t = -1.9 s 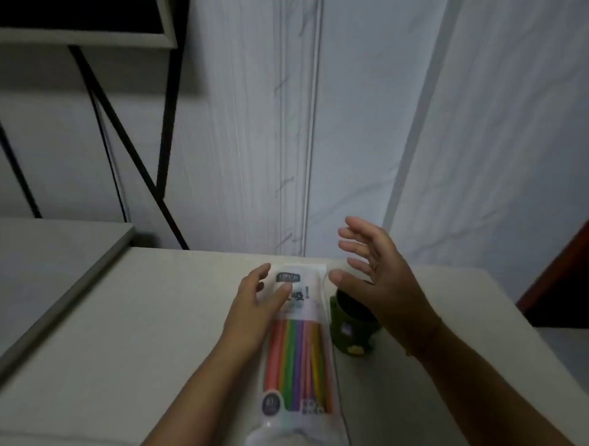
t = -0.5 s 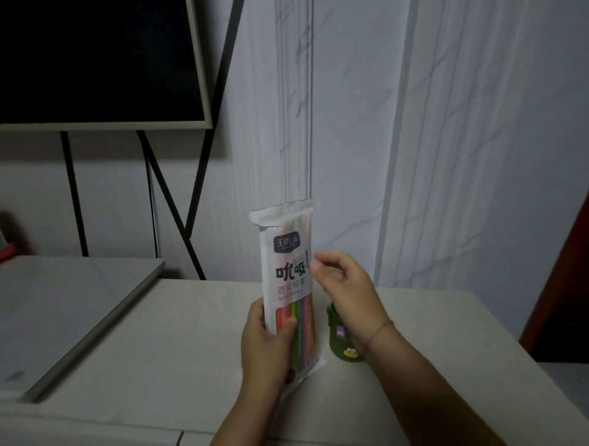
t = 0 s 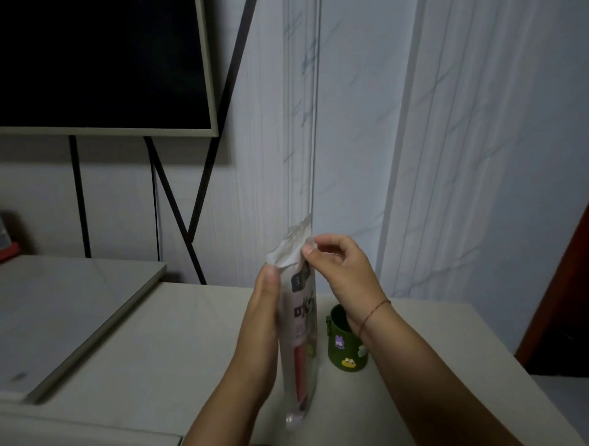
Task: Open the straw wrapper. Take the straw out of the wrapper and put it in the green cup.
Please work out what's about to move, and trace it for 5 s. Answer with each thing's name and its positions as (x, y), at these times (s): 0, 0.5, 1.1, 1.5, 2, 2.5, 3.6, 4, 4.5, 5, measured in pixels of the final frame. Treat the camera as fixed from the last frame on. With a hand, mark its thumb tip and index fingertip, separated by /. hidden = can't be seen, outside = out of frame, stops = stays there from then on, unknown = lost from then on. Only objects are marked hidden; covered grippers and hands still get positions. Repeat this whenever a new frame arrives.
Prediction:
white plastic straw package: (298, 324) (303, 325) (304, 334) (305, 326) (303, 303) (319, 297) (247, 272) (241, 275) (260, 311) (255, 315)
left hand: (276, 258)/(302, 247) (307, 230)/(311, 244) (304, 243)/(308, 253) (294, 246)/(300, 252) (311, 228)/(312, 238) (319, 236)/(322, 280) (311, 296)/(294, 271) (307, 301)/(289, 277) (302, 303)/(294, 293) (305, 309)/(291, 298)
right hand: (305, 241)/(314, 235) (302, 225)/(310, 241) (306, 242)/(309, 248) (317, 247)/(320, 250) (337, 244)/(340, 246) (356, 272)/(341, 265) (359, 290)/(340, 284) (347, 298)/(330, 292) (346, 304)/(332, 297) (354, 310)/(351, 304)

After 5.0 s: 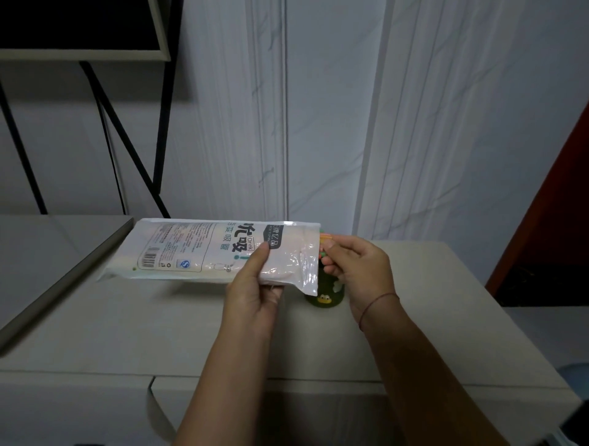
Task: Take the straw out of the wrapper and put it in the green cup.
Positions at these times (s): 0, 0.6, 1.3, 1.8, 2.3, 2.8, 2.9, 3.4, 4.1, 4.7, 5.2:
white plastic straw package: (219, 252) (204, 262) (199, 266) (193, 264) (209, 262) (213, 244) (210, 244) (200, 267) (205, 268) (172, 274) (188, 272)
bunch of yellow, green and pink straws: (325, 242) (320, 243) (352, 237) (372, 237) (363, 234) stops
bunch of green, orange and pink straws: hidden hidden hidden hidden hidden hidden hidden (307, 252) (333, 252) (398, 242) (383, 241)
left hand: (275, 245)/(261, 236) (255, 250)/(245, 243) (254, 251)/(242, 247) (249, 250)/(238, 246) (262, 252)/(252, 246) (273, 251)/(265, 239) (270, 247)/(261, 236) (252, 250)/(241, 245) (258, 254)/(248, 249) (229, 252)/(218, 250) (244, 254)/(233, 250)
right hand: (327, 244)/(324, 238) (333, 234)/(329, 233) (338, 227)/(335, 228) (367, 234)/(366, 235) (357, 253)/(363, 262) (320, 247)/(319, 244) (320, 249)/(316, 247) (326, 240)/(320, 239) (326, 240)/(322, 238) (398, 228)/(395, 231) (372, 235)/(369, 236)

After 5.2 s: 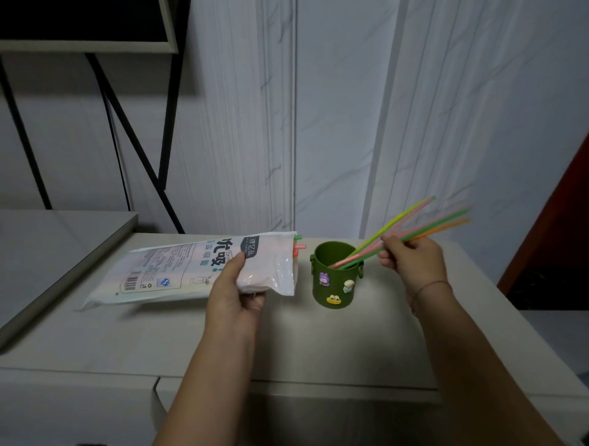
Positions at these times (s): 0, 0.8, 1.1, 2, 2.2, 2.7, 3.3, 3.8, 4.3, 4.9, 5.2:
white plastic straw package: (195, 269) (213, 257) (214, 260) (217, 268) (214, 269) (205, 277) (205, 278) (207, 281) (179, 285) (182, 286) (195, 282)
bunch of green, orange and pink straws: (400, 240) (398, 226) stops
bunch of orange, red and pink straws: hidden hidden hidden (327, 253) (325, 255) (331, 247) (352, 244) (376, 242) (432, 237) (448, 240) (411, 240)
left hand: (253, 252)/(241, 248) (275, 250)/(264, 243) (273, 251)/(260, 245) (267, 249)/(259, 245) (263, 249)/(253, 244) (258, 257)/(247, 254) (253, 257)/(242, 253) (257, 259)/(247, 257) (230, 257)/(221, 258) (232, 258)/(222, 258) (245, 255)/(236, 255)
right hand: (385, 234)/(382, 235) (317, 248)/(314, 246) (318, 254)/(311, 248) (330, 247)/(328, 244) (321, 252)/(318, 250) (337, 235)/(329, 236) (354, 231)/(351, 232) (345, 232)/(343, 237) (405, 222)/(404, 229) (420, 223)/(421, 231) (388, 226)/(388, 234)

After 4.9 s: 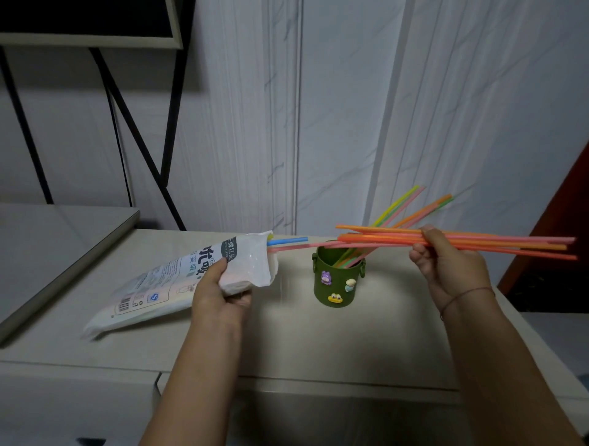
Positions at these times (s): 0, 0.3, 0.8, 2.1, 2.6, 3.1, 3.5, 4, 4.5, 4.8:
white plastic straw package: (184, 282) (198, 278) (185, 283) (195, 279) (195, 272) (205, 268) (220, 255) (225, 206) (227, 238) (232, 257)
bunch of orange, red and pink straws: (451, 241) (414, 240) (451, 239) (389, 226) (405, 228) stops
bunch of purple, green and orange straws: hidden hidden hidden hidden hidden hidden hidden hidden (350, 261) (337, 266)
left hand: (235, 255)/(224, 255) (247, 252)/(239, 252) (240, 256)/(229, 257) (247, 257)/(238, 256) (254, 255)/(240, 256) (266, 254)/(252, 253) (280, 249)/(265, 243) (312, 248)/(290, 225) (292, 252)/(279, 238) (282, 250)/(275, 242)
right hand: (423, 223)/(424, 231) (391, 226)/(391, 233) (424, 222)/(424, 232) (372, 238)/(371, 249) (381, 243)/(379, 253) (378, 255)/(362, 269) (362, 250)/(338, 263) (354, 257)/(329, 254) (346, 251)/(334, 250) (330, 260)/(326, 254)

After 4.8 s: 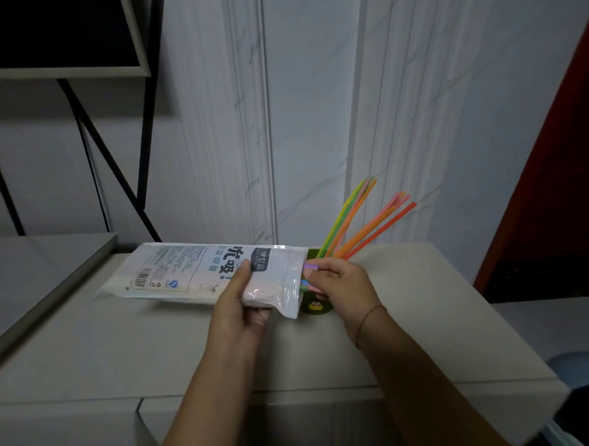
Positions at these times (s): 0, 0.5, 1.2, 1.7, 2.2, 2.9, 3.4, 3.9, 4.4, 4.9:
white plastic straw package: (208, 274) (181, 297) (186, 300) (196, 297) (218, 290) (190, 303) (193, 301) (195, 300) (201, 299) (195, 288)
bunch of purple, green and orange straws: (311, 274) (307, 268) (311, 260) (314, 259) (327, 257) (397, 242) (364, 243) (343, 236) (329, 228) (334, 227)
left hand: (257, 262)/(250, 255) (230, 274)/(221, 270) (226, 265)/(223, 267) (240, 269)/(240, 269) (260, 272)/(255, 269) (239, 277)/(230, 279) (242, 277)/(233, 280) (244, 277)/(235, 281) (248, 279)/(241, 281) (248, 273)/(236, 269)
right hand: (304, 268)/(301, 263) (344, 262)/(339, 261) (344, 235)/(332, 242) (343, 237)/(335, 245) (319, 245)/(318, 252) (397, 227)/(397, 233) (352, 238)/(351, 249) (348, 235)/(349, 238) (333, 244)/(337, 253) (346, 257)/(339, 269)

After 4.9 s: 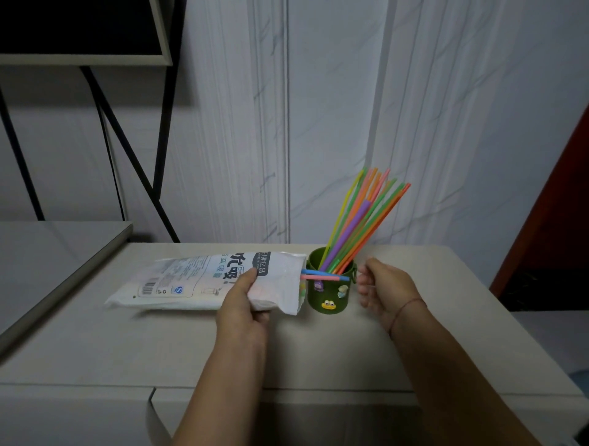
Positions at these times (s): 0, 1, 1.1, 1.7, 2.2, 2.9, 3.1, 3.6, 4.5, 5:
white plastic straw package: (210, 281) (226, 226) (219, 231) (218, 276) (216, 279) (205, 290) (217, 282) (210, 283) (201, 291) (223, 282)
bunch of blue, green, yellow, pink and orange straws: hidden (346, 291) (344, 288) (317, 269) (320, 264) (319, 254) (315, 261) (313, 257) (337, 249) (340, 258)
left hand: (263, 269)/(251, 264) (301, 256)/(283, 236) (291, 255)/(274, 239) (267, 261)/(257, 256) (266, 267)/(255, 262) (250, 267)/(238, 263) (254, 256)/(248, 255) (250, 260)/(243, 256) (251, 268)/(241, 264) (261, 258)/(261, 257)
right hand: (364, 258)/(356, 269) (329, 260)/(309, 258) (333, 264)/(316, 262) (317, 269)/(320, 259) (336, 249)/(342, 233) (351, 243)/(351, 243) (331, 256)/(330, 250) (342, 250)/(341, 243) (381, 227)/(374, 227) (342, 241)/(336, 244)

